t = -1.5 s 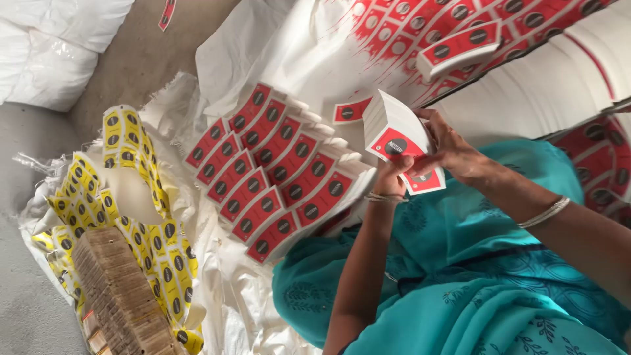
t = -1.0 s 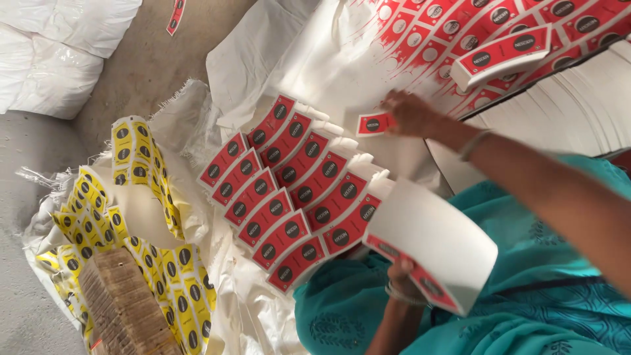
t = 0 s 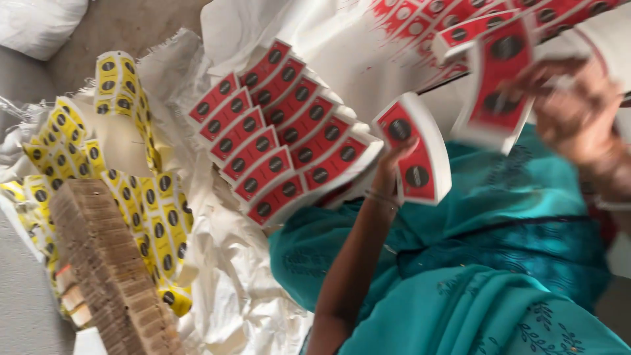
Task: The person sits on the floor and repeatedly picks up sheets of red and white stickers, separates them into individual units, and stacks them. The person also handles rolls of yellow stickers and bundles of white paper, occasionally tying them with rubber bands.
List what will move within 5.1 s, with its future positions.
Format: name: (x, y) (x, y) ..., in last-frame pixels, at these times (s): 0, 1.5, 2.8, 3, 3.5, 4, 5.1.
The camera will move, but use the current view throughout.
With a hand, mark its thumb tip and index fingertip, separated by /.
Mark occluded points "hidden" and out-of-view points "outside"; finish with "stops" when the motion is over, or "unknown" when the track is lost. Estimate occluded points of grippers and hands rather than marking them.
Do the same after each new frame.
thick stack of red and white labels: (414, 148) (442, 134) (437, 126) (438, 125) (447, 119) (442, 120) (437, 125)
left hand: (410, 141)/(414, 138) (414, 121)/(441, 121) (453, 166)/(425, 95) (442, 159)/(447, 87) (435, 163)/(441, 91) (432, 156)/(440, 93) (421, 156)/(426, 100)
right hand: (531, 94)/(509, 89) (439, 143)/(443, 111) (457, 153)/(423, 114) (456, 160)/(431, 115) (508, 93)/(490, 93) (442, 153)/(441, 103) (459, 154)/(435, 98)

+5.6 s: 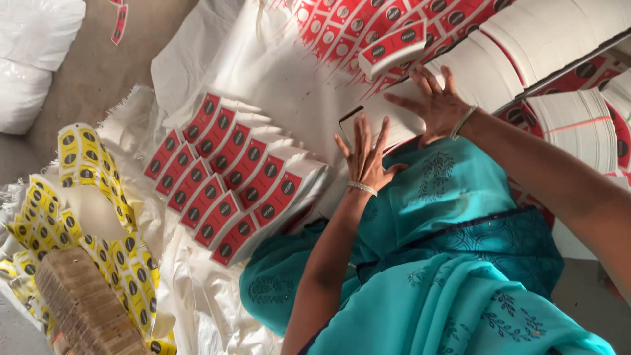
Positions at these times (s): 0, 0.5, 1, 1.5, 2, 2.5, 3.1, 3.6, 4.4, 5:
thick stack of red and white labels: (396, 116) (406, 122) (391, 119) (394, 124) (399, 119) (388, 112) (406, 153) (419, 163) (386, 189) (399, 198)
left hand: (403, 171)/(381, 120) (401, 160)/(387, 97) (361, 149)/(350, 137) (403, 156)/(356, 108) (398, 156)/(371, 94) (401, 175)/(357, 142) (392, 156)/(411, 141) (389, 157)/(414, 136) (352, 188)/(384, 158) (362, 193)/(391, 166)
right hand: (424, 148)/(390, 97) (422, 162)/(412, 94) (421, 148)/(388, 96) (426, 147)/(391, 106) (422, 149)/(403, 86) (412, 148)/(400, 75) (406, 191)/(438, 127) outside unknown

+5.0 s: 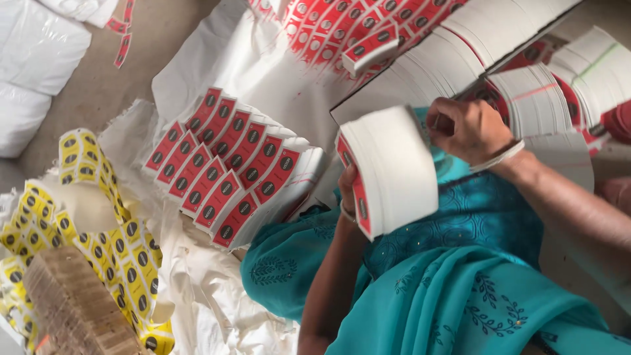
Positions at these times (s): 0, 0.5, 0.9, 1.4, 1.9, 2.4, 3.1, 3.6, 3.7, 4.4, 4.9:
thick stack of red and white labels: (386, 173) (361, 173) (392, 196) (414, 169) (408, 128) (423, 139) (487, 118) (627, 7) (606, 16) (608, 42) hidden
yellow rubber band: hidden (413, 110) (406, 102) (412, 162) (408, 119) (422, 127) (488, 113) hidden hidden hidden hidden
left hand: (350, 169)/(377, 144) (358, 166)/(384, 134) (359, 173)/(385, 151) (390, 133)/(412, 128) (402, 116)/(413, 116) (407, 128)/(406, 142) (481, 62)/(450, 39) (470, 115)/(461, 89) (465, 122)/(462, 101) (437, 147)/(433, 128) (405, 189)/(396, 191)
right hand: (437, 137)/(432, 126) (443, 107)/(426, 82) (440, 110)/(347, 102) (426, 169)/(387, 174) (435, 121)/(437, 97) (433, 133)/(429, 112) (490, 117)/(471, 103) (560, 52)/outside (560, 64)/outside (566, 74)/(624, 2) (400, 63)/(401, 58)

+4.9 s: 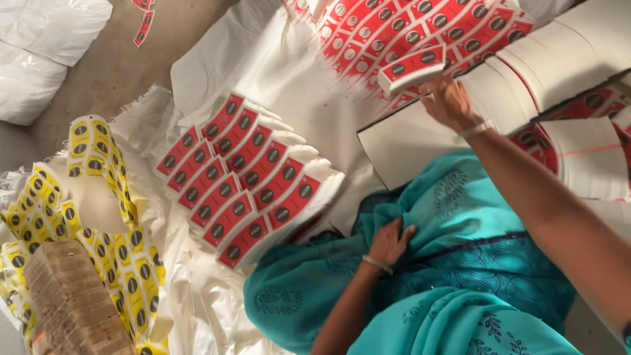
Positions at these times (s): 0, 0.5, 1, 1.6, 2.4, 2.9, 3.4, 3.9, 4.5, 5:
strip of joined red label stacks: (202, 187) (202, 187) (214, 189) (203, 192) (212, 195) (282, 186) (289, 181) (283, 189) (292, 179) (284, 192)
left hand: (414, 228)/(403, 227) (221, 229)/(213, 225) (202, 222)/(221, 207) (203, 219)/(213, 202) (209, 215)/(212, 207) (281, 152)/(267, 132) (314, 146)/(296, 130) (298, 131)/(298, 123) (298, 109)/(305, 133) (297, 117)/(304, 142)
right hand: (425, 102)/(427, 96) (320, 174)/(320, 166) (266, 192)/(269, 191) (247, 206)/(263, 184) (253, 201)/(259, 184) (342, 143)/(347, 138) (330, 151)/(328, 142) (321, 164)/(327, 152) (330, 155)/(325, 147) (320, 161)/(336, 158)

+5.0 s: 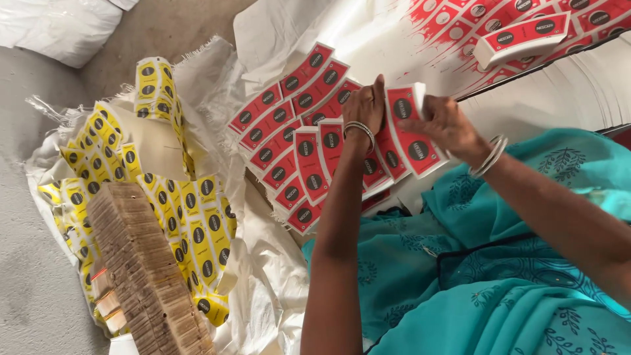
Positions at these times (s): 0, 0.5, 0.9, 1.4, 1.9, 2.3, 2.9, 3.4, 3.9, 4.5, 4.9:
strip of joined red label stacks: (367, 150) (364, 151) (333, 155) (337, 151) (343, 153) (356, 160) (356, 160) (359, 155) (356, 153) (347, 153) (348, 159)
small stack of red labels: hidden (416, 134) (462, 41) (402, 84) (390, 105) stops
left hand: (380, 75)/(378, 105) (378, 79)/(379, 99) (350, 75)/(348, 98) (355, 73)/(355, 105) (343, 75)/(350, 94) (334, 97)/(341, 122) (341, 89)/(343, 119) (317, 146)/(301, 145) (321, 168)/(319, 153) (318, 168)/(311, 153) (318, 168)/(313, 157)
right hand: (403, 124)/(419, 123) (407, 130)/(408, 119) (450, 47)/(450, 33) (400, 85)/(413, 72) (364, 120)/(385, 114) (365, 135)/(374, 130) (375, 152)/(382, 130) (386, 142)/(383, 123) (384, 131)/(383, 115) (380, 129)/(373, 119) (379, 139)/(379, 127)

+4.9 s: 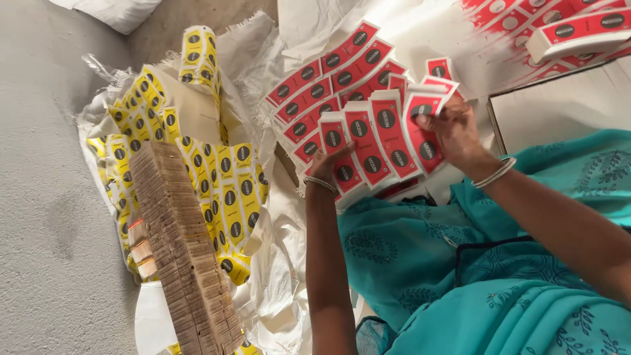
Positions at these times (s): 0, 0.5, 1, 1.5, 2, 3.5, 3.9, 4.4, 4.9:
strip of joined red label stacks: (383, 138) (384, 137) (387, 138) (380, 152) (359, 157) (361, 149) (369, 143) (389, 160) (412, 179)
small stack of red labels: hidden hidden hidden (411, 129) (408, 118) (442, 72) (438, 99) stops
left hand: (352, 145)/(346, 135) (382, 93)/(376, 86) (380, 67)/(385, 88) (376, 76)/(372, 106) (372, 92)/(368, 86) (366, 67)/(366, 101) (321, 99)/(311, 94) (341, 156)/(353, 143) (384, 163)/(379, 149)
right hand: (418, 119)/(418, 108) (402, 122)/(403, 111) (411, 124)/(411, 110) (399, 133)/(420, 124) (403, 150)/(402, 132) (436, 77)/(442, 59) (381, 130)/(377, 118) (407, 145)/(400, 132) (423, 156)/(413, 130)

